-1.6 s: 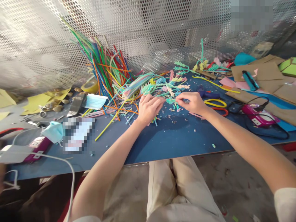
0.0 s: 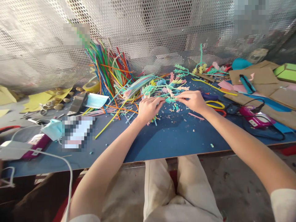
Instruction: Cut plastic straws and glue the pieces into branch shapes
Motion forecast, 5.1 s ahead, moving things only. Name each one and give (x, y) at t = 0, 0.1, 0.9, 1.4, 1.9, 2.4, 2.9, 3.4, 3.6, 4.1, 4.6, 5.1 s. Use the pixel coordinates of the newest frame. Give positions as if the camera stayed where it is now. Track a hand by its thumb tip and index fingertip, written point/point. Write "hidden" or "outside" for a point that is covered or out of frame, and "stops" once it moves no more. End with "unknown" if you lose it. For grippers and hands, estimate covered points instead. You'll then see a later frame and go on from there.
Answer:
dark blue glue gun: (207, 96) (207, 96) (207, 96) (207, 96) (207, 96) (207, 96) (204, 95) (211, 74) (197, 84) (188, 94) (187, 95) (187, 92)
teal straw branch: (170, 100) (170, 100) (169, 98) (170, 99) (175, 111) (175, 111) (172, 109) stops
left hand: (163, 102)/(163, 101) (164, 102)/(163, 101) (161, 100)/(161, 100) (163, 101)/(162, 100) (165, 106)/(166, 104) (168, 107)/(167, 106) (164, 103)/(163, 103) stops
right hand: (176, 99)/(174, 100) (176, 100)/(174, 100) (176, 103)/(177, 104) (179, 106)/(180, 107) (174, 101)/(175, 98) (172, 105)/(173, 104) (204, 96)/(207, 92) (203, 79)/(205, 83) (197, 87)/(194, 97) (189, 95)/(190, 106) (188, 96)/(191, 106) (183, 94)/(188, 104)

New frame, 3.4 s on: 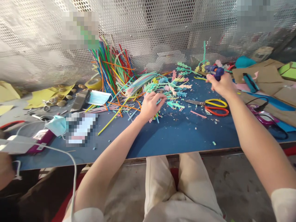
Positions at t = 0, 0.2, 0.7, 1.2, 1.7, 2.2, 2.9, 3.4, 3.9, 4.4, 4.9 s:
dark blue glue gun: (215, 71) (201, 81) (192, 91) (190, 92) (190, 90) (205, 92) (210, 94) stops
teal straw branch: (174, 105) (174, 104) (174, 105) (174, 107) (175, 105) (177, 109) (179, 114) (176, 109) (174, 105) (174, 99) (174, 99)
left hand: (165, 99)/(165, 98) (165, 99)/(164, 99) (166, 99)/(165, 100) (166, 100)/(165, 100) (166, 100)/(167, 101) (168, 104)/(171, 102) (172, 108)/(174, 106) (169, 105)/(169, 105) (167, 106)/(166, 102) (164, 100)/(164, 102) (166, 101)/(166, 102)
right hand: (206, 76)/(207, 81) (200, 84)/(197, 95) (192, 92)/(192, 103) (191, 93)/(194, 104) (186, 92)/(190, 102) (204, 91)/(205, 78) (175, 109)/(173, 101) (184, 95)/(182, 96) (187, 89)/(185, 90) (187, 88)/(185, 89) (181, 97)/(180, 99)

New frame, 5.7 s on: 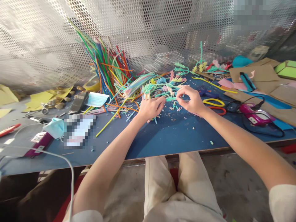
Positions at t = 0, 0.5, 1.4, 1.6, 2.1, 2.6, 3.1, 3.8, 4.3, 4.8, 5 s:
left hand: (163, 102)/(163, 103) (163, 102)/(163, 104) (163, 100)/(164, 101) (163, 100)/(164, 98) (163, 100)/(164, 98) (161, 98)/(161, 97) stops
right hand: (178, 99)/(179, 100) (178, 98)/(179, 100) (176, 99)/(178, 99) (176, 98)/(177, 98) (175, 99)/(176, 100) (179, 102)/(177, 103) (178, 103)/(176, 106) (193, 78)/(192, 80) (225, 69)/(223, 68) (219, 77)/(228, 60) (215, 80)/(211, 76)

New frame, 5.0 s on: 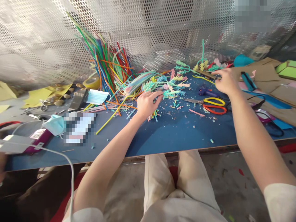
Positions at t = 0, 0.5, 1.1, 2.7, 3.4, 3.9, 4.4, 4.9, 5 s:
dark blue glue gun: (208, 93) (206, 92) (201, 81) (195, 82) (207, 93) stops
right hand: (216, 79)/(212, 75) (207, 94)/(207, 91) (199, 85)/(197, 94) (192, 89)/(197, 90) (177, 105)/(179, 106) (178, 94)/(176, 94) (175, 97)/(175, 97) stops

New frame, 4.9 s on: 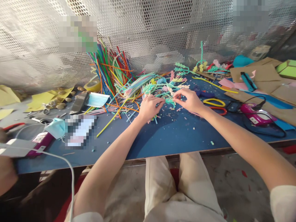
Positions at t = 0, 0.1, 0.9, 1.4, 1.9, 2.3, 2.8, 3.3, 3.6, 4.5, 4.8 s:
right hand: (174, 100)/(175, 99) (174, 99)/(175, 99) (173, 101)/(177, 102) (173, 102)/(175, 102) (173, 100)/(176, 101) (175, 99)/(175, 102) (176, 100)/(176, 103) (180, 92)/(180, 93) (179, 99)/(178, 100) (180, 107)/(178, 109) (178, 106)/(177, 109)

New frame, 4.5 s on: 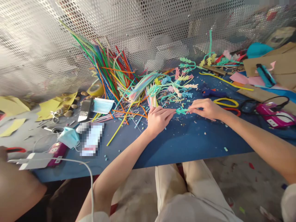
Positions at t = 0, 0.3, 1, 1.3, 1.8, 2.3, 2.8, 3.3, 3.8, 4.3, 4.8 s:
dark blue glue gun: (214, 93) (214, 93) (214, 93) (214, 93) (214, 93) (214, 93) (214, 93) (214, 93) (212, 90) (216, 81) (200, 104)
teal straw branch: (182, 112) (181, 111) (182, 111) (182, 111) (178, 106) (176, 103) (176, 104) (176, 102) (177, 103) (176, 104) (178, 109)
left hand: (174, 113)/(175, 111) (172, 112)/(173, 111) (175, 113)/(176, 111) (175, 114)/(176, 112) (170, 108)/(169, 108) (168, 106)/(168, 106) (167, 106)/(167, 107) (166, 106)/(167, 106) (167, 107)/(168, 106) (166, 106)/(167, 106) (170, 110)/(170, 110)
right hand: (190, 111)/(188, 113) (189, 111)/(186, 113) (179, 117)/(177, 110) (179, 114)/(179, 112) (190, 98)/(188, 101) (183, 107)/(183, 108) (190, 105)/(190, 105) (206, 89)/(203, 86) (209, 95)/(213, 88) (209, 89)/(211, 86) (199, 112)/(203, 111)

